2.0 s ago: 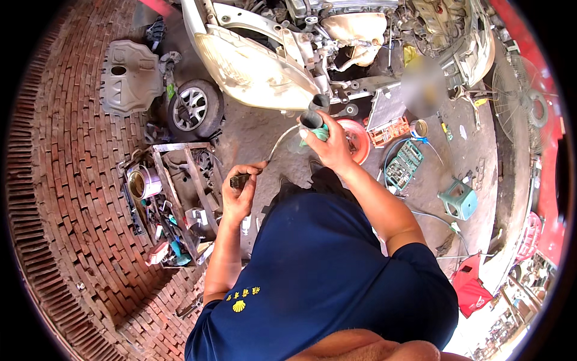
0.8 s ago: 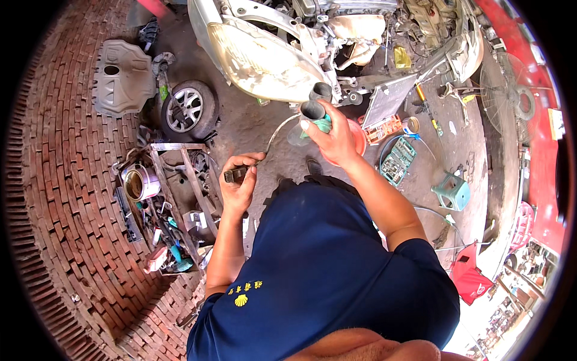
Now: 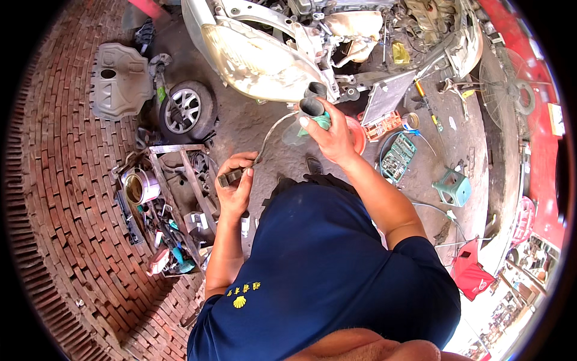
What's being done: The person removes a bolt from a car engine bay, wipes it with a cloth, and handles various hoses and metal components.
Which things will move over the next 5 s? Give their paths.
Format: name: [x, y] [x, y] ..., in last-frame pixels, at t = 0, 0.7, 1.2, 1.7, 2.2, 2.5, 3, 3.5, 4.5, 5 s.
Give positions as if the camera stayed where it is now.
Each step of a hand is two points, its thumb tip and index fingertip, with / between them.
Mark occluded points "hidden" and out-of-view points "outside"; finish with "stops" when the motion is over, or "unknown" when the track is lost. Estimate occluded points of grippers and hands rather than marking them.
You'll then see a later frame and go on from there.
grey curved rubber hose: [313, 103] [313, 102] [315, 108] [307, 118] [299, 123] stops
green cloth: [317, 123] [320, 121] [322, 122] [321, 127] [312, 133] [316, 130] [313, 132] [310, 137] [305, 145] [310, 145]
grey cable with dark connector: [261, 150] [262, 149] [259, 137] [254, 137] [251, 134] [249, 136] [245, 136] [246, 136] [256, 138] [260, 140]
left hand: [250, 170]/[250, 164] [251, 168]/[251, 163] [246, 160]/[247, 155] [240, 154]/[240, 145] [235, 156]/[239, 145] [231, 148]/[223, 135] [230, 152]/[225, 137] [218, 148]/[222, 142] [225, 147]/[239, 138] [231, 153]/[243, 141]
right hand: [302, 120]/[304, 107] [304, 117]/[304, 105] [308, 117]/[307, 101] [308, 120]/[304, 105] [298, 129]/[295, 115] [301, 126]/[299, 112] [298, 128]/[296, 114] [294, 135]/[293, 119] [288, 148]/[287, 128] [291, 149]/[291, 129]

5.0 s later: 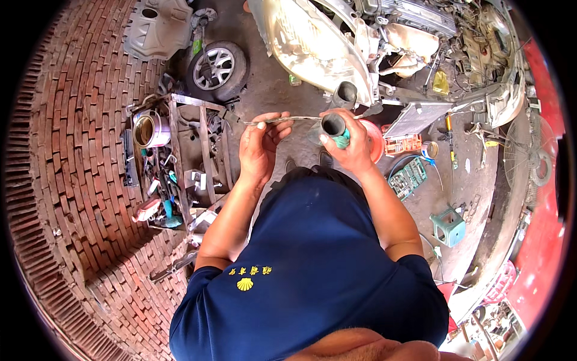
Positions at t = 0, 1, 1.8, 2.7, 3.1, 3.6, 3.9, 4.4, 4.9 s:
grey curved rubber hose: [338, 114] [289, 142] [330, 144] [299, 152] [315, 154] [312, 154] [299, 158] [275, 167] [266, 171]
green cloth: [341, 139] [302, 154] [338, 153] [310, 156] [327, 154] [321, 147] [307, 146] [292, 159] [284, 166]
grey cable with dark connector: [293, 118] [263, 171] hidden hidden hidden hidden hidden hidden hidden
left hand: [261, 122]/[275, 114] [252, 190]/[258, 177] [189, 169]/[187, 163] [303, 168]/[299, 155] [322, 163]/[316, 155] [322, 153]/[320, 150] [303, 154]/[303, 147] [290, 164]/[289, 162] [282, 171]/[279, 167]
right hand: [321, 137]/[327, 117] [297, 160]/[288, 143] [333, 158]/[331, 150] [301, 159]/[302, 150] [322, 149]/[320, 147] [323, 146]/[317, 151] [307, 149]/[304, 143] [295, 165]/[297, 161] [332, 166]/[335, 165]

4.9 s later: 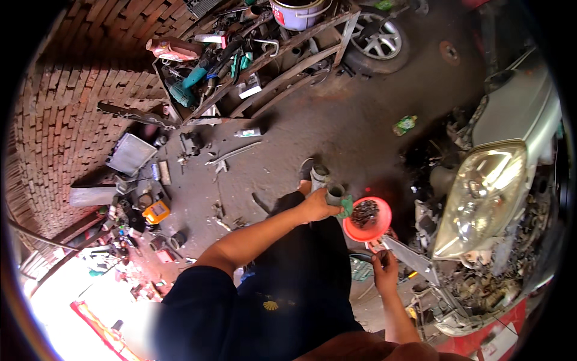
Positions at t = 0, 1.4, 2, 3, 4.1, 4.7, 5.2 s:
grey curved rubber hose: [328, 187] [210, 118] [218, 144] [229, 175] [209, 150] [192, 56] [198, 43]
green cloth: [346, 207] [247, 106] [250, 132] [247, 154] [227, 130] [224, 26] [244, 15]
left hand: [341, 209]/[340, 199] [243, 108]/[236, 107] [247, 128]/[238, 136] [248, 156]/[237, 165] [227, 130]/[217, 138] [216, 30]/[209, 37] [230, 29]/[211, 20]
right hand: [373, 257]/[375, 260] [277, 88]/[268, 71] [320, 10]/[325, 21] outside/[348, 4] [335, 8]/[349, 22] [218, 33]/[214, 30] [232, 20]/[233, 27]

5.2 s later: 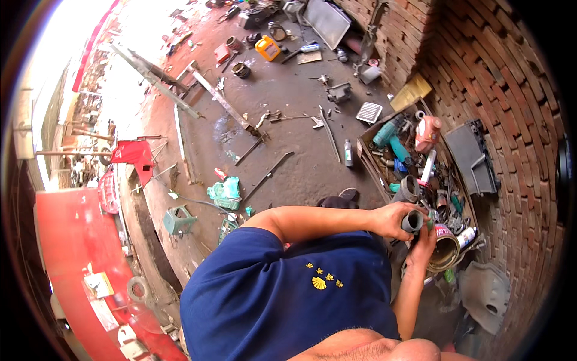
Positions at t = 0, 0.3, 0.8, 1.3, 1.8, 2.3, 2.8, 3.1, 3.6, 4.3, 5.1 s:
grey curved rubber hose: [410, 206] [400, 193] [376, 177] [382, 175] [423, 211] [455, 262] [433, 278] [439, 284] [443, 283] [430, 222] [425, 203]
green cloth: [427, 222] [415, 216] [424, 238] [421, 212] [421, 212] [421, 212] [421, 212] [421, 212] [421, 212] hidden hidden
left hand: [407, 238]/[423, 218] [405, 230]/[416, 215] [386, 201]/[384, 193] [394, 200]/[390, 190] [420, 234]/[427, 210] [380, 205]/[380, 195] [394, 195]/[394, 188] [393, 182]/[396, 176] [383, 166]/[390, 157] [325, 181]/[323, 176] [315, 189]/[312, 189]
right hand: [423, 220]/[421, 214] [415, 224]/[412, 214] [430, 235]/[429, 232] [409, 226]/[414, 220] [410, 229]/[422, 222] [451, 278]/[459, 277] [428, 294]/[436, 294] [432, 301]/[437, 301] [437, 301]/[443, 301] [416, 241]/[430, 234] [410, 225]/[420, 218]

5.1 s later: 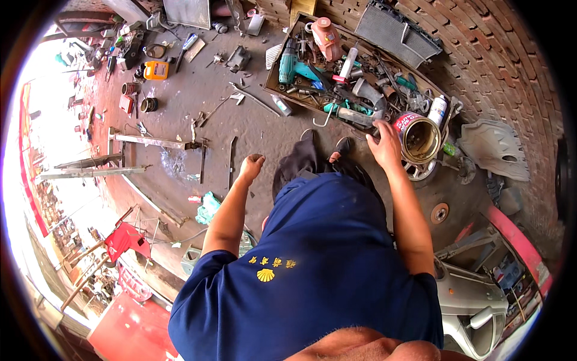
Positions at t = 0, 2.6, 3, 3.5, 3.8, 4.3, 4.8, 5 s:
left hand: [264, 157]/[263, 158] outside outside outside outside [270, 234]/[275, 233] [205, 200]/[213, 196] [197, 198]/[202, 198]
right hand: [370, 134]/[376, 122] [226, 244]/[225, 242] [233, 245]/[236, 245] [239, 253]/[236, 249] [244, 248]/[242, 244] [238, 253]/[236, 250] [257, 263]/[255, 262] [273, 264]/[271, 262]

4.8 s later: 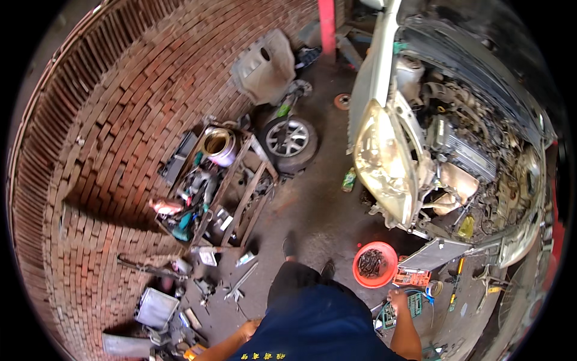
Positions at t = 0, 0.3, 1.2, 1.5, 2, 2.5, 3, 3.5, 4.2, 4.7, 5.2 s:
left hand: [267, 329]/[270, 323] [253, 332]/[258, 329] [211, 268]/[215, 272] [216, 279]/[220, 282] [227, 297]/[232, 297] [251, 297]/[257, 301] [235, 328]/[240, 328] [246, 336]/[252, 335] [182, 323]/[188, 325] [170, 309]/[175, 311] [168, 310]/[175, 313]
right hand: [389, 290]/[389, 292] [383, 270]/[382, 272] [339, 233]/[339, 235] [283, 212]/[288, 210] [251, 167]/[253, 166] [212, 198]/[215, 197] [191, 233]/[190, 228] [175, 247]/[174, 242] [173, 254]/[173, 251] stops

